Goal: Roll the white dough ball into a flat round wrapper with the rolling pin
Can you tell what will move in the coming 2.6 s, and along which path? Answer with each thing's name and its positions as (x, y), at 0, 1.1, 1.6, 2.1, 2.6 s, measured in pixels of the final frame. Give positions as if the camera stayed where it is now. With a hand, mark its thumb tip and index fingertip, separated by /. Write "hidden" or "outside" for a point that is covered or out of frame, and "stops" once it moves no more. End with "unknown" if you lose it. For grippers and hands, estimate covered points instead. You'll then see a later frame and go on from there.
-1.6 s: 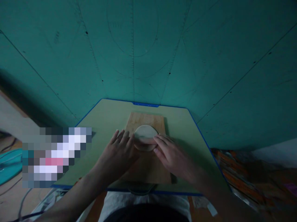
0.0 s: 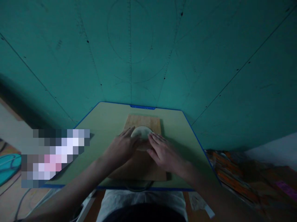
wooden rolling pin: (143, 145) (145, 138) (145, 147) (143, 143) (141, 140)
left hand: (137, 139)/(139, 135) (141, 133)/(139, 124) (118, 147)/(125, 145) (114, 140)/(118, 139) (115, 136)/(120, 133)
right hand: (148, 149)/(147, 136) (149, 135)/(150, 126) (167, 147)/(161, 145) (166, 141)/(163, 141) (166, 138)/(160, 134)

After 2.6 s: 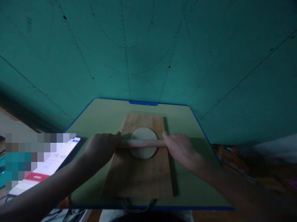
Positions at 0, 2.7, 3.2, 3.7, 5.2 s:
wooden rolling pin: (142, 144) (146, 143) (146, 153) hidden (145, 137)
left hand: (110, 141)/(118, 136) (110, 144)/(116, 144) (99, 167)/(117, 149) unknown
right hand: (171, 142)/(164, 136) (175, 144)/(171, 143) (178, 156)/(174, 149) unknown

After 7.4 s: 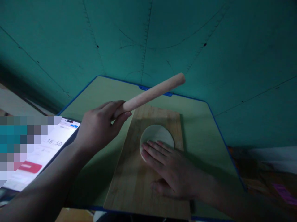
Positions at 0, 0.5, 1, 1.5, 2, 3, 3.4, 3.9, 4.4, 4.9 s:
wooden rolling pin: (145, 97) (140, 97) (139, 97) (156, 121) (152, 145) (164, 148) (169, 143) (170, 155) (153, 157) (177, 158)
left hand: (128, 112)/(127, 105) (125, 110)/(124, 106) (124, 110)/(123, 108) (137, 127)/(132, 128) (153, 168)/(147, 141) (158, 158)/(155, 132) (166, 123)/(164, 115) (194, 128)/(182, 130) (158, 129)/(160, 122) (206, 132)/(190, 131)
right hand: (149, 186)/(140, 151) (136, 177)/(134, 149) (145, 135)/(161, 150) (188, 107)/(193, 127) (159, 131)/(159, 121) (176, 159)/(172, 137) (177, 166)/(173, 140) (175, 201)/(165, 178) outside/(125, 198) (181, 200)/(174, 175)

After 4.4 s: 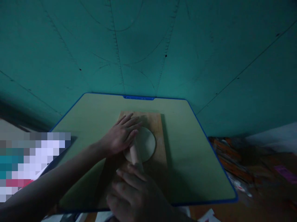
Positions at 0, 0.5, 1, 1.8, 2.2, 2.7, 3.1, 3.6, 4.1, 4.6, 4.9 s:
wooden rolling pin: (135, 155) (159, 153) (136, 152) (150, 154) (140, 137) (141, 143) (131, 131) (124, 124) (128, 126) (133, 137) (128, 134)
left hand: (139, 130)/(143, 125) (179, 126)/(170, 128) (133, 137)/(140, 127) (154, 137)/(155, 128) (129, 143)/(130, 128) (132, 161)/(130, 139) (116, 144)/(117, 142) (111, 141)/(113, 141) (113, 142)/(115, 142) (119, 147)/(122, 144) (110, 149)/(112, 147)
right hand: (107, 217)/(110, 196) (166, 190)/(155, 169) (128, 221)/(128, 191) (158, 193)/(146, 172) (157, 130)/(154, 121) (159, 145)/(155, 128) (177, 133)/(167, 124) (154, 120)/(146, 117) (167, 139)/(157, 130) (165, 115)/(161, 107) (131, 107)/(131, 107)

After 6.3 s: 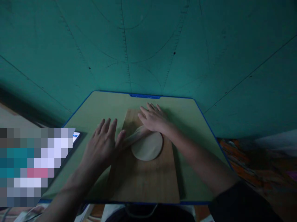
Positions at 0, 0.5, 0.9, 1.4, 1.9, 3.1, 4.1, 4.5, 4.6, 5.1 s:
wooden rolling pin: (133, 138) (146, 145) (155, 151) (129, 149) (150, 156) (149, 165) stops
left hand: (124, 132)/(117, 120) (147, 163)/(135, 138) (147, 186)/(152, 158) (123, 182)/(129, 157) (169, 195)/(177, 183) (139, 148)/(130, 129) (140, 156)/(134, 133) (139, 157)/(133, 133) (143, 155)/(135, 131) (133, 167)/(134, 143)
right hand: (139, 115)/(141, 108) (150, 129)/(146, 119) (157, 132)/(151, 124) (112, 113)/(108, 116) (143, 130)/(136, 123) (163, 144)/(156, 131) (163, 146)/(157, 131) unknown

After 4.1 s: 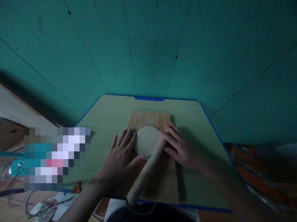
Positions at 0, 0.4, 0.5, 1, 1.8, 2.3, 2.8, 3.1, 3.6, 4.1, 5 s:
wooden rolling pin: (150, 165) (150, 165) (150, 165) (151, 164) (152, 164) (152, 164) (157, 164) (158, 163) stops
left hand: (142, 156)/(137, 134) (141, 157)/(136, 134) (144, 156)/(138, 132) (135, 166)/(136, 143) (135, 151)/(137, 140) (135, 164)/(137, 145) (133, 166)/(136, 147) (132, 167)/(136, 147) (133, 169)/(137, 147) (133, 171)/(138, 150) (131, 173)/(142, 162)

